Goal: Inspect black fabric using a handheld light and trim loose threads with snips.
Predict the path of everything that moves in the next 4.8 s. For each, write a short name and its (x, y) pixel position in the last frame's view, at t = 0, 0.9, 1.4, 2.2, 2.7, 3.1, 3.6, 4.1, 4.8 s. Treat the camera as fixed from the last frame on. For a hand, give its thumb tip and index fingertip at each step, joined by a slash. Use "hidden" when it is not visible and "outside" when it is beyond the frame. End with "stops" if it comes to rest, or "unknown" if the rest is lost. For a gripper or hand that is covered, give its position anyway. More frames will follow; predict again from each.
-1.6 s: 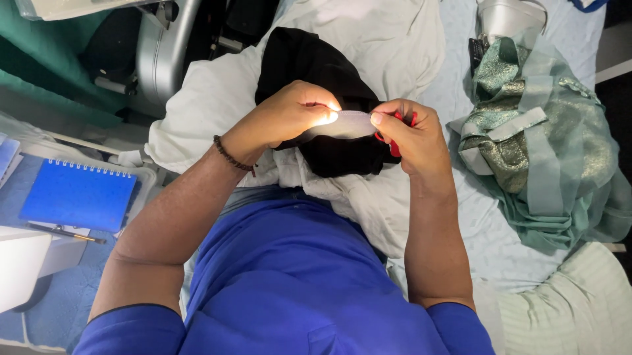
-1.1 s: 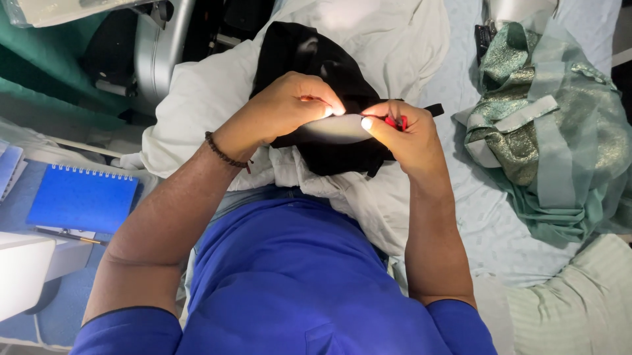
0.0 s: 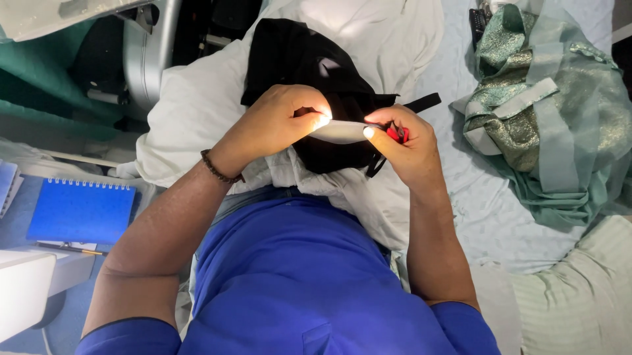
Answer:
red-handled thread snips: (397, 132) (394, 127) (406, 126) (406, 127) (385, 121) (390, 117) (371, 150) (361, 149) (360, 148)
left hand: (323, 119)/(328, 120) (323, 119)/(332, 117) (325, 112)/(326, 122) (330, 115)/(317, 130) (326, 124)/(327, 125) (326, 124)/(327, 129) (335, 122)/(337, 131) (337, 124)/(342, 129) (338, 126)/(343, 132)
right hand: (366, 132)/(368, 120) (367, 122)/(370, 118) (380, 117)/(383, 116) (375, 124)/(378, 95) (354, 130)/(355, 123) (361, 121)/(360, 114) (352, 153)/(362, 145) (347, 152)/(352, 145) (345, 150)/(353, 149)

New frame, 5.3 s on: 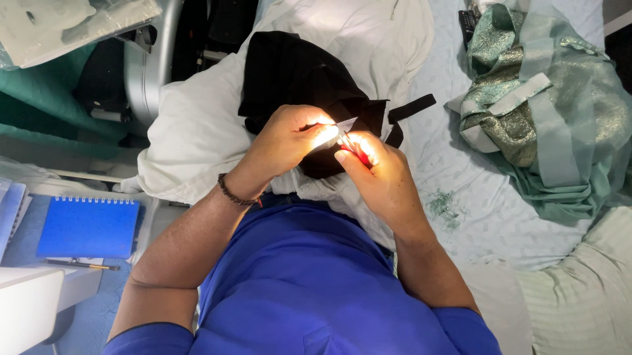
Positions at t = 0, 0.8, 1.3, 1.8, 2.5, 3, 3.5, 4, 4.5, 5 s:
right hand: (341, 154)/(347, 147) (335, 153)/(341, 146) (354, 146)/(343, 146) (352, 149)/(344, 152) (351, 153)/(345, 156) stops

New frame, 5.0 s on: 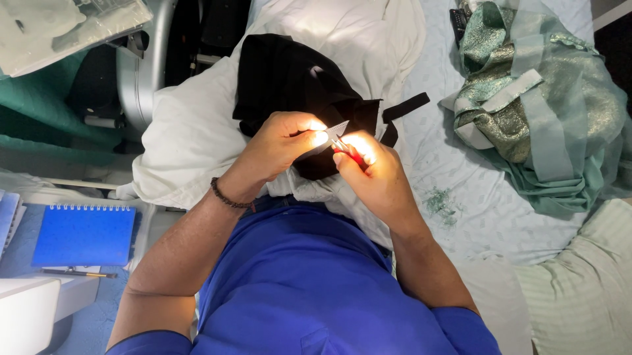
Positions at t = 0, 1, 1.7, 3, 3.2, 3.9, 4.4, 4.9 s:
red-handled thread snips: (349, 154) (361, 143) (349, 154) (347, 155) (349, 156) (350, 154) (360, 142) (364, 136)
left hand: (326, 137)/(323, 147) (324, 134)/(321, 144) (325, 133)/(323, 144) (326, 136)/(323, 146) (326, 138)/(323, 147) (325, 138)/(322, 147) (322, 138)/(323, 142) (312, 131)/(300, 147)
right hand: (339, 156)/(341, 154) (343, 147)/(345, 130) (335, 154)/(342, 151) (335, 152)/(341, 153) (335, 155)/(342, 154) (335, 155)/(341, 150) (340, 145)/(346, 122) (343, 140)/(346, 119)

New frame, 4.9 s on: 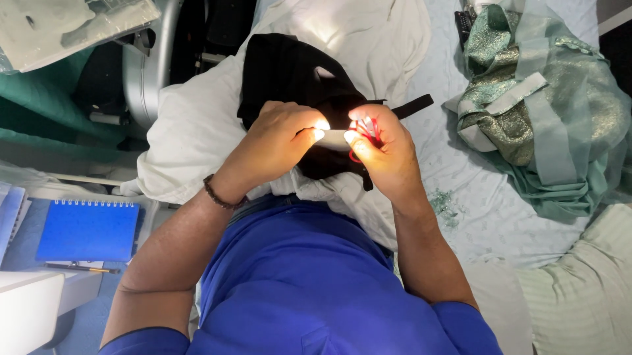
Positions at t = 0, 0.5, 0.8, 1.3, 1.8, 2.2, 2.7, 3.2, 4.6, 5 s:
red-handled thread snips: (367, 135) (362, 149) (352, 153) stops
left hand: (317, 128)/(304, 144) (323, 125)/(326, 126) (326, 131)/(329, 132) (328, 133)/(331, 135) (331, 129)/(334, 133) (327, 125)/(333, 127) (327, 129)/(332, 129) stops
right hand: (347, 138)/(350, 118) (342, 152)/(348, 131) (337, 153)/(343, 140) (337, 153)/(342, 143) (336, 148)/(341, 140) (336, 149)/(341, 146) stops

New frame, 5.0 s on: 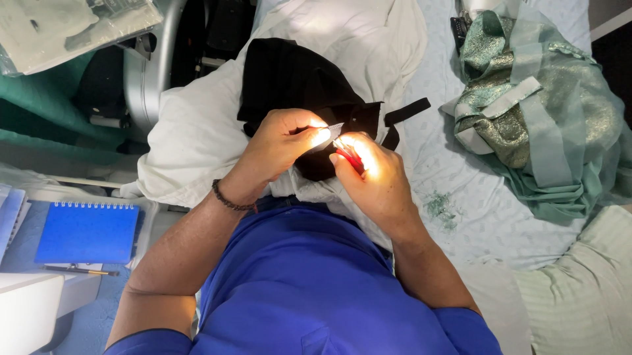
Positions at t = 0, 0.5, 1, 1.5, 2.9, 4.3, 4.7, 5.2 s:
red-handled thread snips: (350, 157) (351, 156) (349, 156) (348, 156) (347, 156) (349, 154) (364, 142) (372, 132)
right hand: (333, 153)/(341, 148) (336, 153)/(342, 147) (335, 155)/(341, 151) (334, 153)/(340, 149) (334, 152)/(340, 146) (331, 152)/(341, 145) (343, 149)/(355, 115) (351, 135)/(358, 106)

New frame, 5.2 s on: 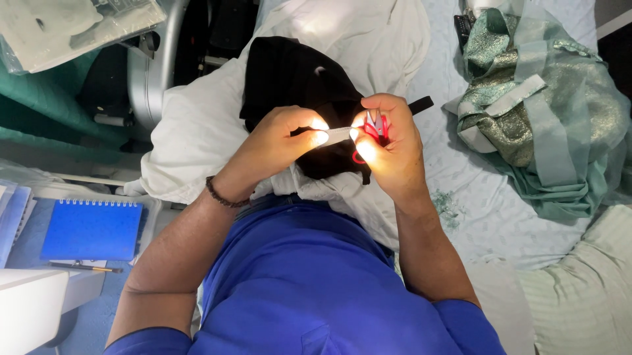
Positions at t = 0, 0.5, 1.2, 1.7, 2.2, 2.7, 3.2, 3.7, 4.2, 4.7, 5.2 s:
red-handled thread snips: (373, 131) (359, 152) (352, 156) (353, 156) (353, 157) (354, 156) (353, 153) (352, 150) (371, 139) (374, 135) (363, 153)
right hand: (352, 134)/(360, 105) (340, 156)/(351, 137) (335, 152)/(340, 147) (336, 153)/(341, 149) (337, 151)/(344, 148) (337, 152)/(344, 149) (338, 153)/(351, 152) (340, 145)/(345, 138) (347, 141)/(359, 117) (353, 138)/(361, 105) (347, 148)/(347, 134)

